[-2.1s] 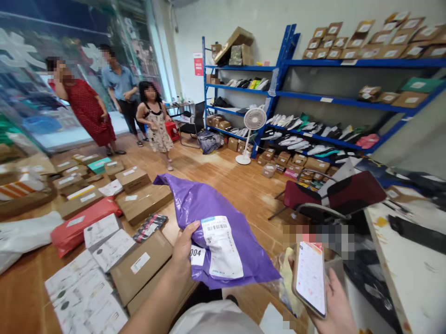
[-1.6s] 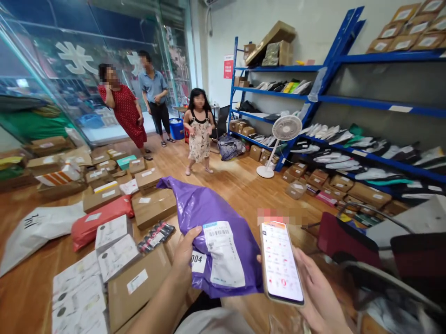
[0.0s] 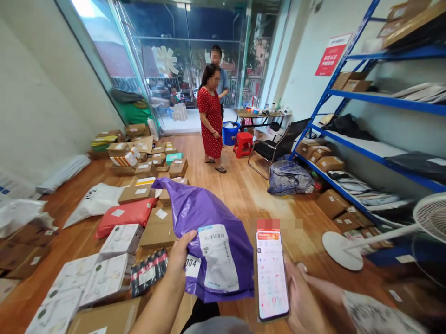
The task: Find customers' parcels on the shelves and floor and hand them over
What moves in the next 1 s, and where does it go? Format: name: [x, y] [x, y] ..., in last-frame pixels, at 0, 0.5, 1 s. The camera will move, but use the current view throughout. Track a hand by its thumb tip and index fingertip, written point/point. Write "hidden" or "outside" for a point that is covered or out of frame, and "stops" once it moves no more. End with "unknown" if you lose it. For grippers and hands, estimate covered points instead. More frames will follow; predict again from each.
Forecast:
purple mailer bag: [211, 241] [198, 159] hidden
smartphone: [271, 272] [208, 176] [202, 165]
left hand: [197, 232]/[201, 228] [195, 166]/[197, 168] unknown
right hand: [280, 257]/[268, 248] [219, 165]/[214, 170] [209, 153]/[203, 161]

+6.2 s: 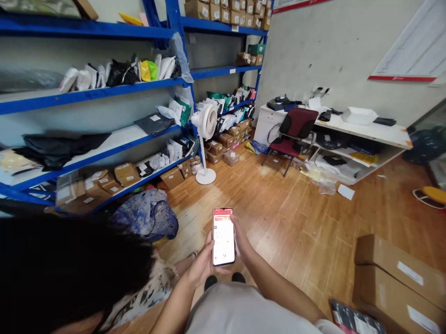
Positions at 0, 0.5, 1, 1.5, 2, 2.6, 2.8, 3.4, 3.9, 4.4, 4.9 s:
smartphone: [223, 237] [209, 235] [201, 232] [203, 233] [204, 238] [206, 242] [206, 241] [205, 236] [203, 235] stops
left hand: [214, 240]/[215, 227] [203, 249]/[202, 224] [195, 251]/[193, 222] [194, 255]/[196, 222] [197, 256]/[197, 226] [198, 270]/[202, 230] [197, 269]/[200, 230] [195, 264]/[195, 224] [193, 260]/[195, 222] [193, 259]/[196, 222] [189, 259]/[192, 224]
right hand: [229, 214]/[223, 221] [213, 215]/[210, 220] [207, 234]/[204, 223] [206, 247]/[207, 224] [206, 253]/[207, 229] [213, 226]/[208, 230] [217, 233]/[213, 222] [213, 255]/[211, 228] [210, 262]/[205, 240] [203, 260]/[197, 234] [211, 249]/[203, 226]

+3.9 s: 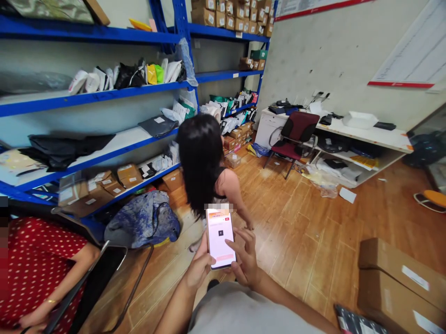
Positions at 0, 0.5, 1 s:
right hand: [232, 263]/[227, 241] [227, 261]/[219, 235] [234, 251]/[223, 227]

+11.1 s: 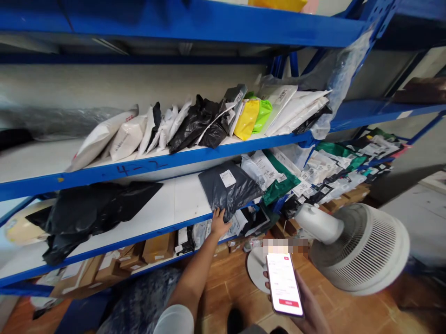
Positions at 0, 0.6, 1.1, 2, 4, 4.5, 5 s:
smartphone: [284, 282] [282, 273] [278, 223] [278, 173] hidden hidden hidden
pale gray mailer bag labeled 3012: [253, 173] [253, 173] [253, 173] [263, 180] outside hidden hidden
left hand: [230, 224]/[224, 210] [228, 221]/[224, 210] [239, 200]/[240, 195] [232, 180]/[232, 179] unknown
right hand: [294, 271]/[276, 268] [292, 264]/[273, 262] [278, 219]/[271, 212] [274, 171]/[275, 168] unknown

